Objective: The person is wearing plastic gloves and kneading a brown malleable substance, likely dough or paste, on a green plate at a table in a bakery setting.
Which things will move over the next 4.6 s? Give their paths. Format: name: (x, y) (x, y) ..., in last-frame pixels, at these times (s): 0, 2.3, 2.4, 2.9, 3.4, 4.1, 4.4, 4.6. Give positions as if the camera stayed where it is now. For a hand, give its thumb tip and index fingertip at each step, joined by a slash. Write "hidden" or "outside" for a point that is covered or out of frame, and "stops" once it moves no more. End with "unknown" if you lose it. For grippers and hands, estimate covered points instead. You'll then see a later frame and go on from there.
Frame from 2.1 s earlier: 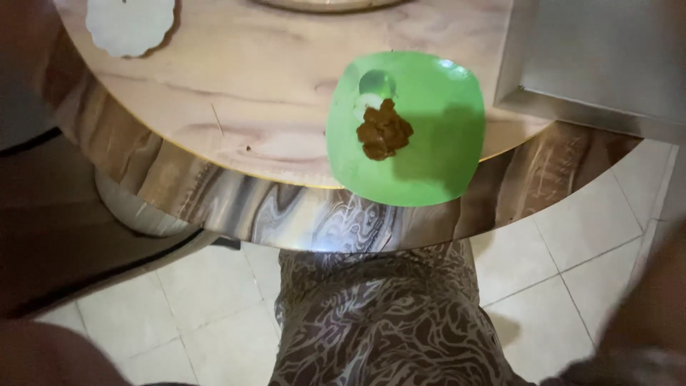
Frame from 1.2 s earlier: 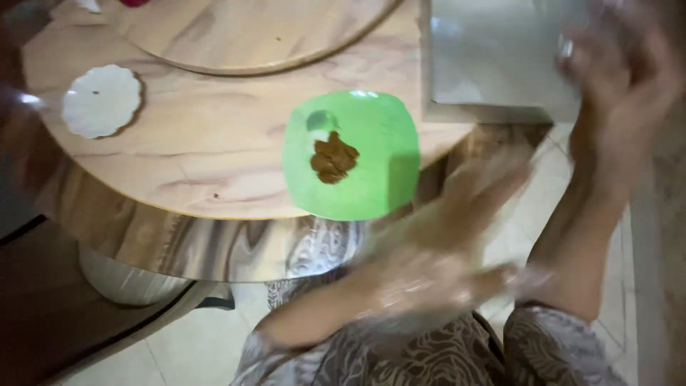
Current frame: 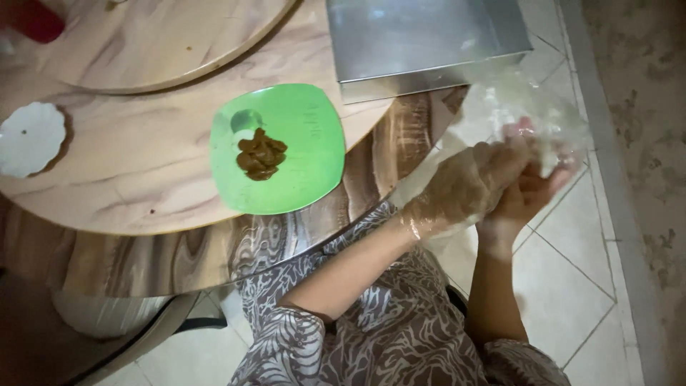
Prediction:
brown dough: (260, 155) (260, 155) (260, 155) (260, 155) (250, 167) (207, 166) (218, 153) (222, 160)
left hand: (501, 193)/(507, 156) (413, 184)/(407, 163) (410, 187)/(403, 168) (360, 222)/(369, 212) (210, 133)/(212, 127) (187, 165)/(189, 148) (131, 135)/(152, 133) (185, 155)/(195, 133)
right hand: (511, 156)/(552, 138) (371, 78)/(370, 40) (331, 77)/(355, 15) (291, 111)/(292, 70) (258, 188)/(231, 160) (215, 181)/(189, 164) (240, 165)/(185, 137) (243, 171)/(206, 152)

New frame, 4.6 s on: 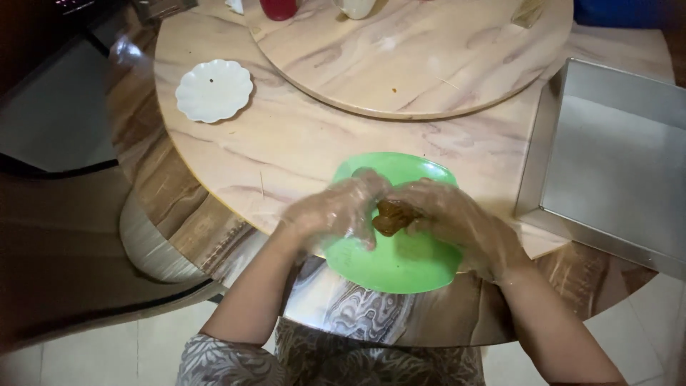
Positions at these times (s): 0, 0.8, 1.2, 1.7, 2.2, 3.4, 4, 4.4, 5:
brown dough: (394, 217) (387, 214) (384, 205) (377, 204) (381, 207) (383, 223) (381, 223) (382, 221) (375, 227)
left hand: (390, 211)/(395, 186) (366, 217)/(377, 199) (383, 229)/(384, 207) (366, 215)/(370, 201) (372, 220)/(376, 202) (355, 238)/(363, 227) (370, 236)/(375, 211) (369, 235)/(382, 223) (360, 234)/(376, 218)
right hand: (402, 234)/(383, 200) (393, 243)/(378, 186) (376, 223)/(381, 193) (382, 231)/(376, 182) (379, 216)/(380, 196) (387, 229)/(377, 204) (385, 230)/(387, 220) (390, 221)/(392, 216) (379, 244)/(370, 217)

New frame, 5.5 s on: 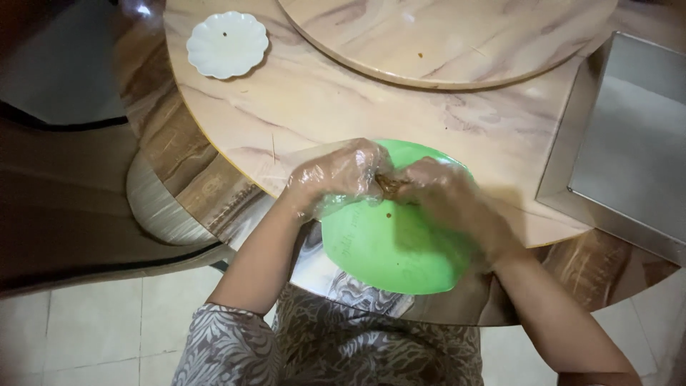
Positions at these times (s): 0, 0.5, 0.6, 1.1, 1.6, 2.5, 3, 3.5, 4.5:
brown dough: (389, 187) (403, 193) (401, 197) (406, 208) (383, 199) (401, 206) (404, 201) (402, 201) (417, 202)
left hand: (384, 194)/(391, 183) (386, 216)/(399, 188) (389, 215)/(401, 193) (397, 207)/(401, 197) (382, 217)/(389, 205) (385, 222)/(396, 194) (383, 209)/(401, 199) (391, 191)/(394, 177) (400, 192)/(394, 192)
right hand: (388, 188)/(393, 186) (404, 211)/(405, 193) (406, 209)/(408, 199) (404, 207)/(398, 196) (384, 219)/(393, 200) (404, 238)/(393, 187) (407, 216)/(403, 202) (413, 229)/(403, 196) (432, 181)/(428, 181)

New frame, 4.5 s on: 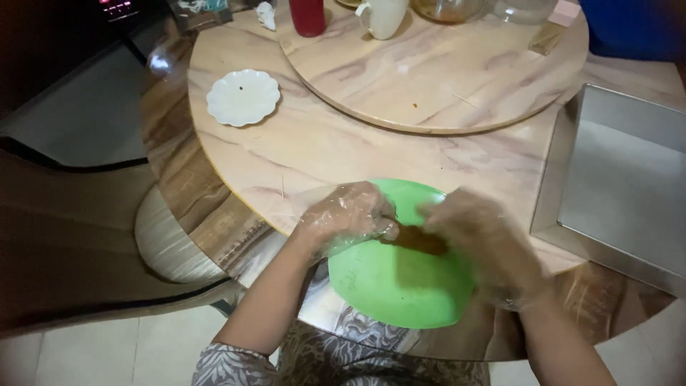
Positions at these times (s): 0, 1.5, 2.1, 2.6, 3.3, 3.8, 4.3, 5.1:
brown dough: (415, 238) (395, 243) (407, 249) (399, 241) (399, 242) (394, 234) (400, 232) (394, 231)
left hand: (399, 228)/(393, 229) (390, 230)/(399, 223) (386, 234)/(404, 225) (388, 241)/(385, 232) (386, 255)/(386, 248) (380, 241)/(384, 235) (383, 232)/(389, 226) (388, 246)/(392, 236)
right hand: (428, 218)/(424, 218) (407, 260)/(400, 232) (418, 264)/(398, 231) (416, 254)/(407, 229) (411, 244)/(406, 234) (421, 257)/(412, 238) (414, 248)/(408, 236) (409, 238)/(399, 225)

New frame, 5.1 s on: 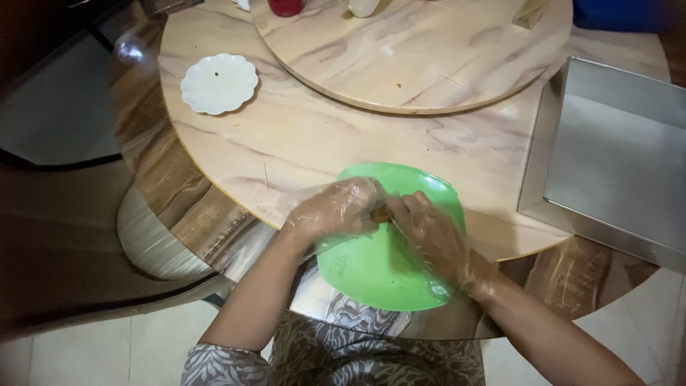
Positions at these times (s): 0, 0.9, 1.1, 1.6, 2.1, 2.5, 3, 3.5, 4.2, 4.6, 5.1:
brown dough: (382, 214) (390, 212) (393, 207) (395, 208) (398, 213) (400, 220) (382, 219) (383, 222) (371, 221) (373, 224) (378, 232)
left hand: (376, 229)/(380, 219) (381, 205)/(385, 200) (385, 224)/(393, 201) (383, 214)/(396, 200) (394, 212)/(393, 200) (376, 239)/(409, 196) (368, 243)/(382, 206) (378, 237)/(377, 226) (361, 233)/(370, 212) (359, 223)/(369, 206) (367, 219)/(372, 218)
right hand: (397, 221)/(386, 208) (406, 226)/(400, 205) (413, 217)/(406, 206) (398, 225)/(389, 193) (393, 227)/(386, 199) (390, 243)/(383, 215) (384, 235)/(384, 203) (376, 233)/(374, 207) (386, 241)/(374, 211) (391, 228)/(382, 213) (387, 219)/(389, 216)

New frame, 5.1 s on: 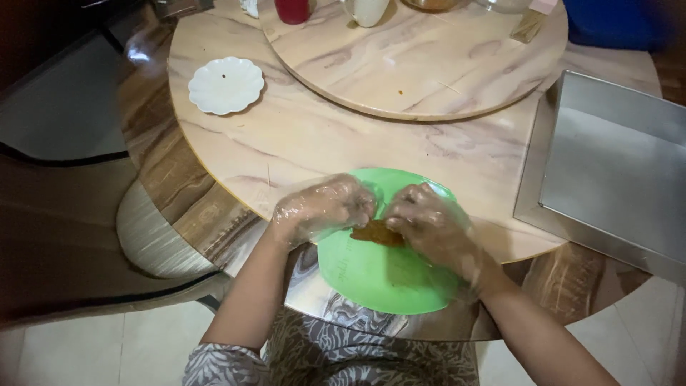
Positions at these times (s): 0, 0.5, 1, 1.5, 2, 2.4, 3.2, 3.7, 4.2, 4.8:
brown dough: (377, 233) (375, 226) (381, 227) (382, 220) (386, 220) (384, 222) (387, 223) (396, 217) (384, 229) (392, 229)
left hand: (367, 219)/(372, 219) (365, 239)/(376, 221) (362, 241)/(381, 213) (365, 239)/(383, 212) (371, 235)/(385, 212) (374, 237)/(381, 217) (377, 241)/(385, 218) (388, 222)/(389, 217) (380, 236)/(382, 222) (381, 229)/(384, 220)
right hand: (387, 220)/(388, 218) (384, 244)/(380, 225) (387, 241)/(379, 216) (391, 227)/(385, 218) (394, 245)/(385, 204) (395, 240)/(390, 213) (387, 238)/(388, 214) (399, 226)/(403, 226) (389, 249)/(390, 226) (393, 230)/(400, 220)

